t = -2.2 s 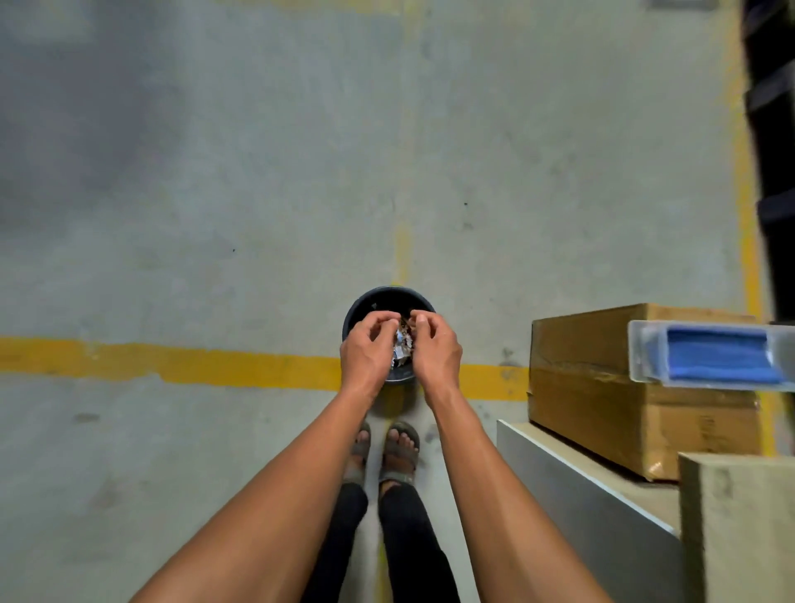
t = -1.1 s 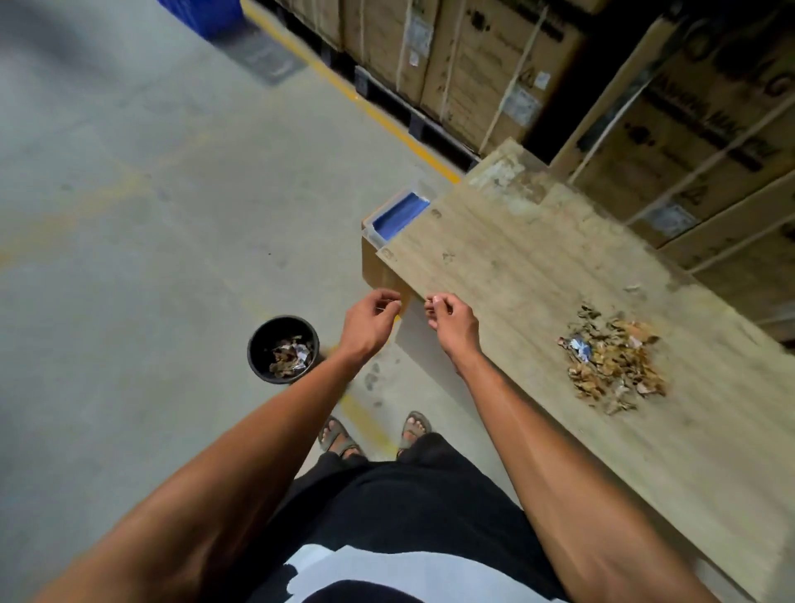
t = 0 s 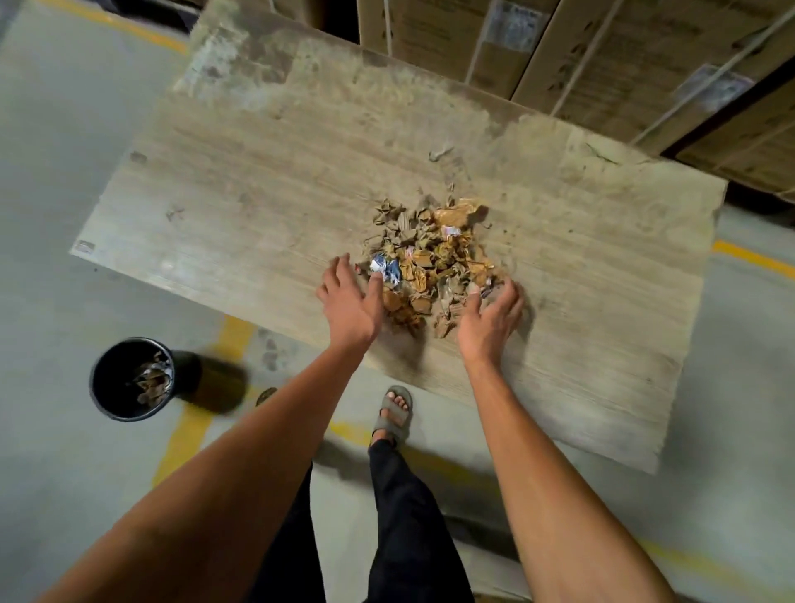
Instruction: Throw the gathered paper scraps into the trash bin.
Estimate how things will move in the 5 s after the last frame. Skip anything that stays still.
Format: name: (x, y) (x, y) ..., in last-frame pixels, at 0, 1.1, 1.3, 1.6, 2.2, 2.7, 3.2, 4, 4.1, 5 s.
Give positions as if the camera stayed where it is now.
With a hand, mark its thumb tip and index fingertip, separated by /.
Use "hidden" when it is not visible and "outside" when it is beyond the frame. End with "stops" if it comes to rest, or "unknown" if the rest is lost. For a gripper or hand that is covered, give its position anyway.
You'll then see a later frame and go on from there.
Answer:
large bunch of brown paper scraps: (431, 261) (436, 261) (437, 266) (438, 257) (434, 259) (438, 264) (436, 265) (437, 252) (436, 253) (445, 251)
left hand: (377, 271)/(347, 260) (422, 152)/(416, 152) (450, 157)/(444, 147) (425, 173)/(427, 167) (394, 191)/(389, 186) (373, 205)/(373, 199) (373, 229)/(376, 237) (363, 290)/(368, 305) (384, 283)/(390, 296) (410, 231)/(389, 210)
right hand: (475, 290)/(504, 281) (518, 186)/(521, 187) (505, 185)/(514, 178) (492, 185)/(486, 181) (478, 185)/(473, 178) (504, 209)/(504, 203) (514, 243)/(506, 251) (473, 305)/(470, 318) (469, 294)/(462, 312) (498, 235)/(513, 228)

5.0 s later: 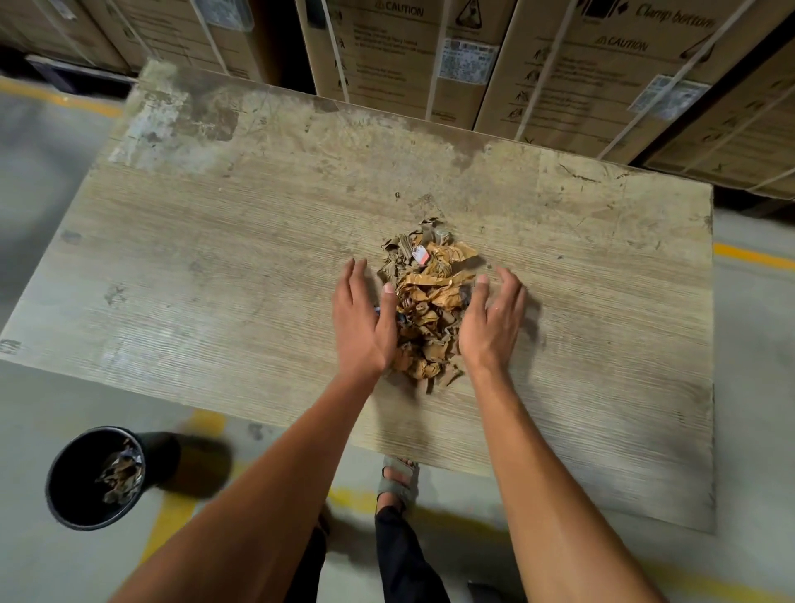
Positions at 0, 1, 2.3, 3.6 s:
large bunch of brown paper scraps: (427, 298) (430, 290) (432, 322) (433, 251)
left hand: (384, 283)/(358, 262) (436, 243)/(436, 228) (448, 253)/(437, 262) (430, 243)/(443, 229)
right hand: (484, 275)/(499, 264) (444, 244)/(445, 226) (477, 312)/(486, 295) (451, 241)/(437, 231)

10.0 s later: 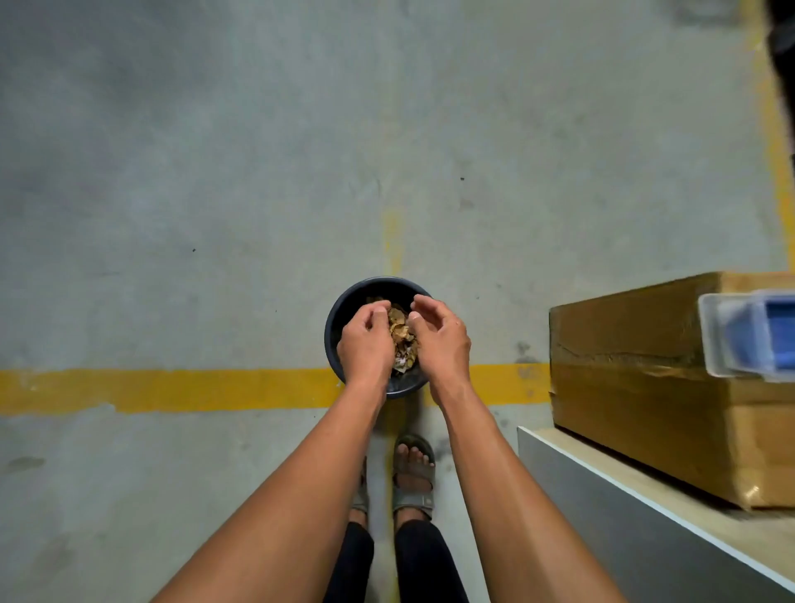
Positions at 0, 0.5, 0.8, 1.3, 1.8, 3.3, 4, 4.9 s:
left hand: (380, 308)/(395, 304) (659, 449)/(684, 439) outside unknown

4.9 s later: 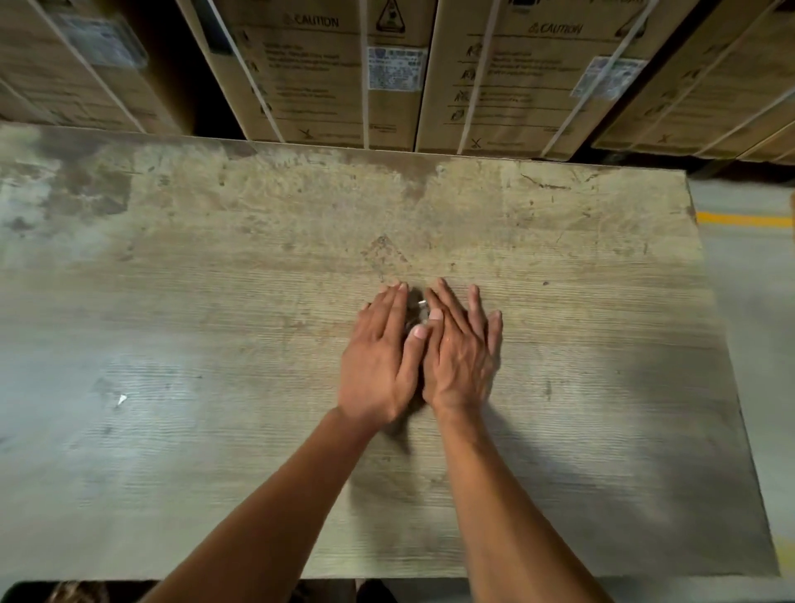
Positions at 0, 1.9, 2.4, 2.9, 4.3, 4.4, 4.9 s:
small bunch of brown paper scraps: (419, 326) hidden (379, 352) (307, 365) (272, 373) (269, 373) (279, 384)
left hand: (415, 324)/(403, 289) (457, 352)/(434, 348) (365, 299)/(382, 339) (297, 327)/(301, 356) (279, 334)/(295, 375) (274, 335)/(293, 375) (305, 366)/(309, 371)

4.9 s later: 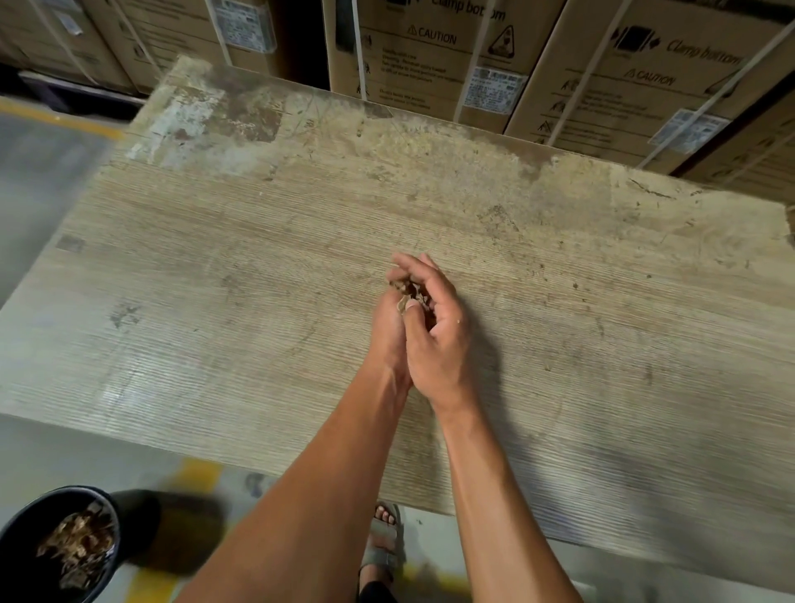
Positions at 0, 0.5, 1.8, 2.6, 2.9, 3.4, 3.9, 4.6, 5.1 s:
small bunch of brown paper scraps: (412, 298) (424, 305) (367, 311) (347, 315) (344, 312) (287, 329) outside outside (26, 559)
left hand: (422, 299)/(435, 297) (411, 264)/(443, 281) (366, 258)/(362, 277) (349, 265)/(346, 284) (342, 261)/(342, 286) (273, 279)/(279, 307) outside outside outside/(33, 543)
right hand: (417, 308)/(401, 260) (414, 298)/(422, 280) (506, 333)/(528, 307) (526, 352)/(529, 327) (378, 326)/(401, 292) (288, 343)/(305, 273) outside outside (22, 551)/(12, 569)

